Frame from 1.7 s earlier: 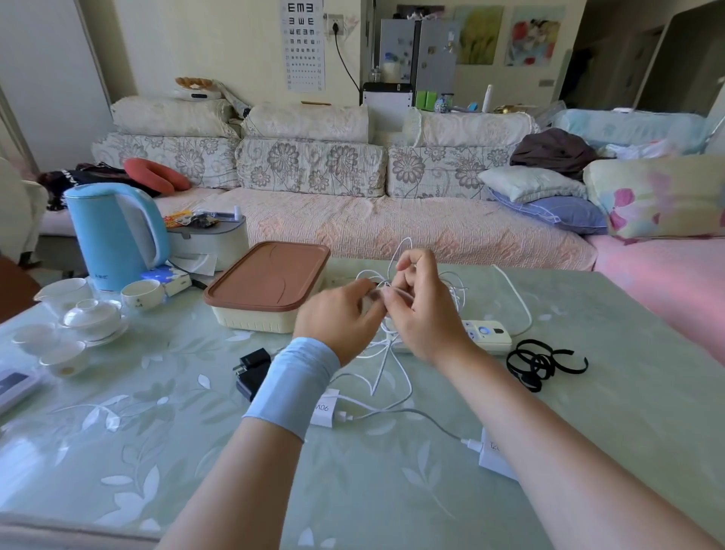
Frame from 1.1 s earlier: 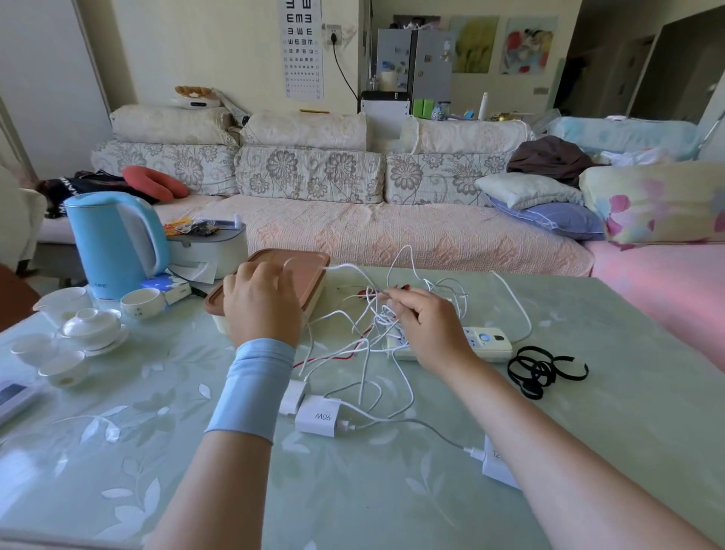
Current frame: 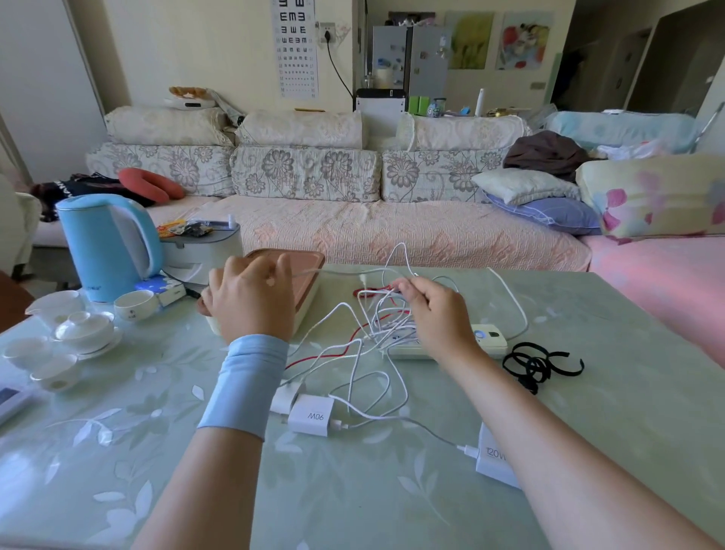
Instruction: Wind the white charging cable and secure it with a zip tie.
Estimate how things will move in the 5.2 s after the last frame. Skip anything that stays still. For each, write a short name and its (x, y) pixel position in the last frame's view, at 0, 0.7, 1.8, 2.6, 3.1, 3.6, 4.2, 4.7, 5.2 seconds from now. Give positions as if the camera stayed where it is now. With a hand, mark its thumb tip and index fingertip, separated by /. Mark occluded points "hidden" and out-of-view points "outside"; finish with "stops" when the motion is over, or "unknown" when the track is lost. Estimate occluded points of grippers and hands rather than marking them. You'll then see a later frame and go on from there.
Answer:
white charging cable with 120W adapter: (368, 278) (380, 315) (393, 326) (401, 305) (398, 341) (405, 306) (398, 376) (434, 413) (475, 370)
left hand: (281, 259)/(275, 277) (372, 285)/(348, 312) (354, 297)/(378, 295) (395, 288)/(396, 306) (401, 307)/(362, 329) (385, 314)/(372, 331) (332, 320)/(338, 326) (395, 393)/(412, 401) (462, 388)/(431, 385)
right hand: (405, 284)/(392, 288) (376, 334)/(381, 335) (431, 311)/(402, 296) (408, 290)/(404, 263) (412, 320)/(405, 331) (450, 270)/(435, 269) (429, 324)/(435, 344) (437, 429)/(455, 430) (491, 393)/(484, 398)

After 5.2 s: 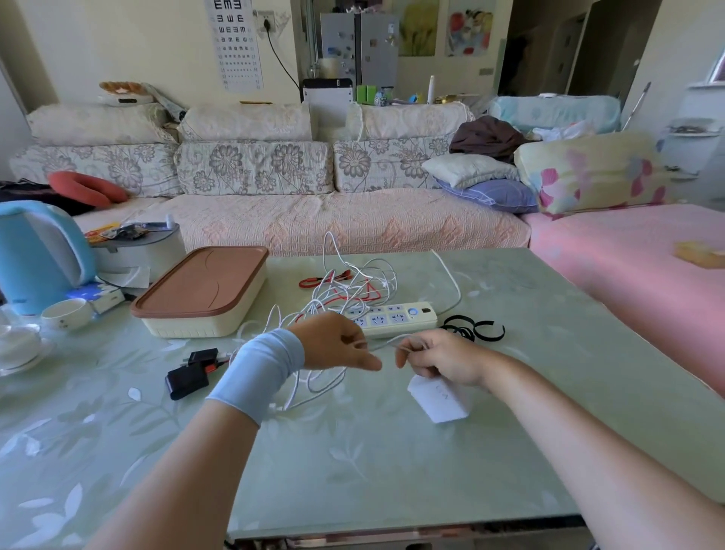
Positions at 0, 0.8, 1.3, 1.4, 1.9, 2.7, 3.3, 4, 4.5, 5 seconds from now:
white charging cable with 120W adapter: (391, 342) (375, 315) (359, 266) (355, 270) (351, 286) (357, 285) (340, 313) (402, 276) (346, 292) (389, 276)
left hand: (377, 359)/(350, 359) (360, 309)/(331, 330) (311, 238)/(324, 249) (314, 243)/(322, 250) (315, 242)/(322, 252) (291, 235)/(317, 243) (261, 223)/(260, 247) (372, 331)/(380, 333) (319, 249)/(331, 245) (333, 346)/(336, 332)
right hand: (408, 361)/(399, 367) (390, 315)/(380, 326) (376, 287)/(379, 308) (362, 292)/(365, 311) (338, 347)/(353, 338) (360, 321)/(361, 339) (343, 353)/(361, 362) (389, 266)/(378, 276) (334, 307)/(335, 308) (386, 258)/(379, 283)

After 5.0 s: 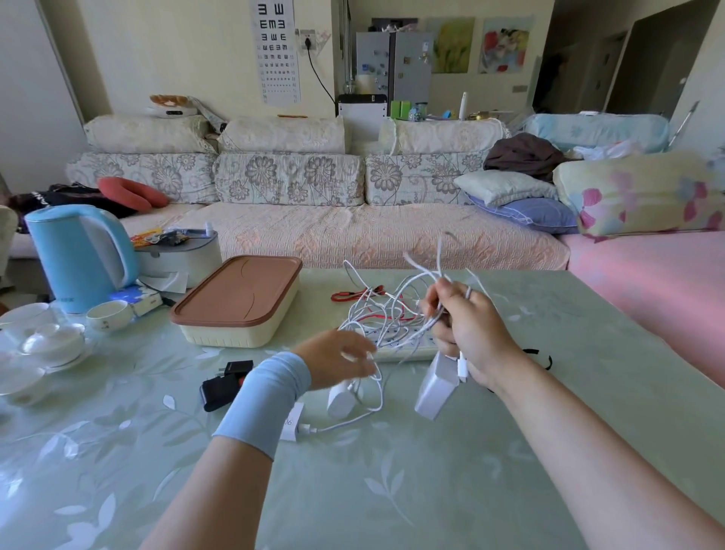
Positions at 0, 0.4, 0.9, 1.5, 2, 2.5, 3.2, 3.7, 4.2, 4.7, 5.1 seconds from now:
white charging cable with 120W adapter: (439, 301) (467, 292) (470, 284) (436, 296) (389, 340) (394, 353) (391, 341) (394, 376) (398, 340) (396, 348) (395, 364)
small rounded white charger: (342, 399) (339, 396) (307, 389) (268, 379) stops
left hand: (373, 369)/(376, 354) (364, 371)/(351, 367) (339, 368)/(324, 347) (417, 340)/(414, 354) (370, 306)/(377, 310) (357, 297)/(353, 290) (349, 304)/(349, 308) (433, 371)/(425, 326) (377, 322)/(379, 344) (373, 389)/(384, 350) (428, 366)/(426, 359)
right hand: (436, 281)/(430, 308) (449, 288)/(437, 301) (448, 277)/(435, 288) (420, 283)/(406, 297) (404, 297)/(399, 340) (383, 377)/(368, 388) (399, 345)/(396, 359) (392, 375)/(405, 387) (425, 341)/(424, 347) (424, 343)/(417, 364) (417, 331)/(415, 352)

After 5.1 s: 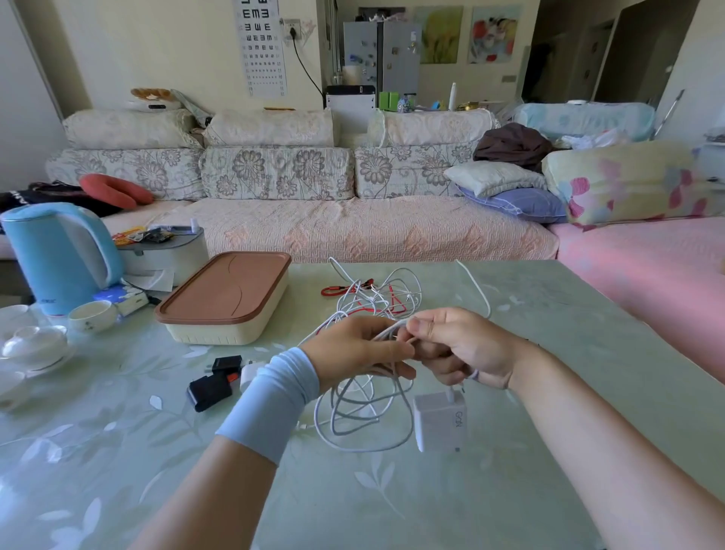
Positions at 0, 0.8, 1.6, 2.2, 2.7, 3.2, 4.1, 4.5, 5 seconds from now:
white charging cable with 120W adapter: (383, 357) (373, 337) (361, 330) (388, 310) (394, 315) (368, 346) (377, 329) (387, 361) (369, 357)
left hand: (415, 358)/(414, 351) (366, 376)/(354, 381) (351, 311)/(333, 322) (382, 342)/(370, 345) (361, 288)/(361, 299) (321, 291)/(326, 307) (334, 304)/(337, 306) (398, 341)/(396, 322) (377, 347)/(349, 368)
right hand: (404, 323)/(402, 345) (424, 307)/(443, 333) (411, 324)/(416, 351) (456, 296)/(460, 309) (403, 316)/(408, 324) (363, 383)/(364, 393) (384, 360)/(377, 365) (369, 364)/(372, 380) (372, 367)/(367, 373)

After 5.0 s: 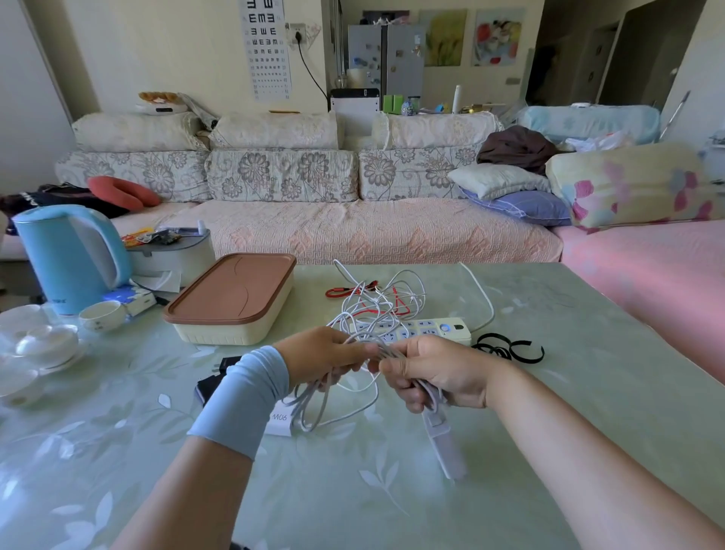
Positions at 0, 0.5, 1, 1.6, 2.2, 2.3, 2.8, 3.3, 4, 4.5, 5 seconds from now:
white charging cable with 120W adapter: (374, 357) (379, 350) (385, 337) (399, 338) (388, 360) (387, 355) (393, 340) (388, 346) (439, 344) (451, 353) (445, 350)
left hand: (381, 347)/(354, 368) (393, 362)/(390, 356) (380, 312)/(391, 324) (402, 311)/(409, 310) (414, 335)/(407, 324) (413, 330)/(400, 325) (415, 344)/(427, 352) (410, 332)/(412, 347) (471, 358)/(453, 358) (447, 362)/(436, 367) (444, 358)/(432, 361)
right hand: (376, 367)/(371, 373) (402, 336)/(403, 353) (392, 329)/(388, 365) (376, 387)/(366, 377) (375, 405)/(364, 418) (370, 397)/(366, 417) (373, 370)/(380, 381) (414, 381)/(406, 362) (451, 309)/(446, 312) (511, 312)/(501, 304) (477, 338)/(495, 341)

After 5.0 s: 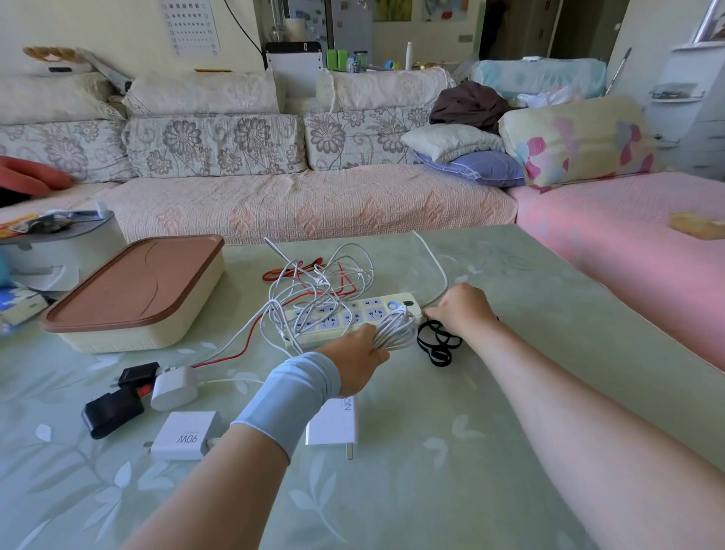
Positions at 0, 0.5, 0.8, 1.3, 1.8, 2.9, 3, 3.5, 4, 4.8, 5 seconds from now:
white charging cable with 120W adapter: (387, 335) (377, 328) (361, 319) (355, 310) (342, 319) (378, 358) (378, 357) (382, 346) (360, 336) (335, 357) (326, 364)
black cable tie: (435, 321) (437, 278) (411, 241) (330, 319) (327, 318) (351, 332) (352, 333) (356, 318) (343, 323) (331, 338) (321, 337)
left hand: (386, 344)/(374, 348) (375, 342)/(364, 349) (363, 334)/(362, 342) (360, 330)/(358, 354) (326, 298)/(339, 328) (366, 331)/(365, 351) (365, 329)/(359, 351) (368, 318)/(353, 340) (353, 311)/(354, 338) (341, 324)/(351, 336) (345, 329)/(352, 348)
right hand: (429, 314)/(447, 316) (446, 294)/(436, 301) (423, 257)/(417, 253) (353, 321)/(364, 333) (347, 321)/(351, 336) (369, 332)/(361, 350) (366, 340)/(364, 351) (368, 322)/(373, 322) (364, 303)/(365, 310) (341, 322)/(337, 328) (338, 331)/(338, 337)

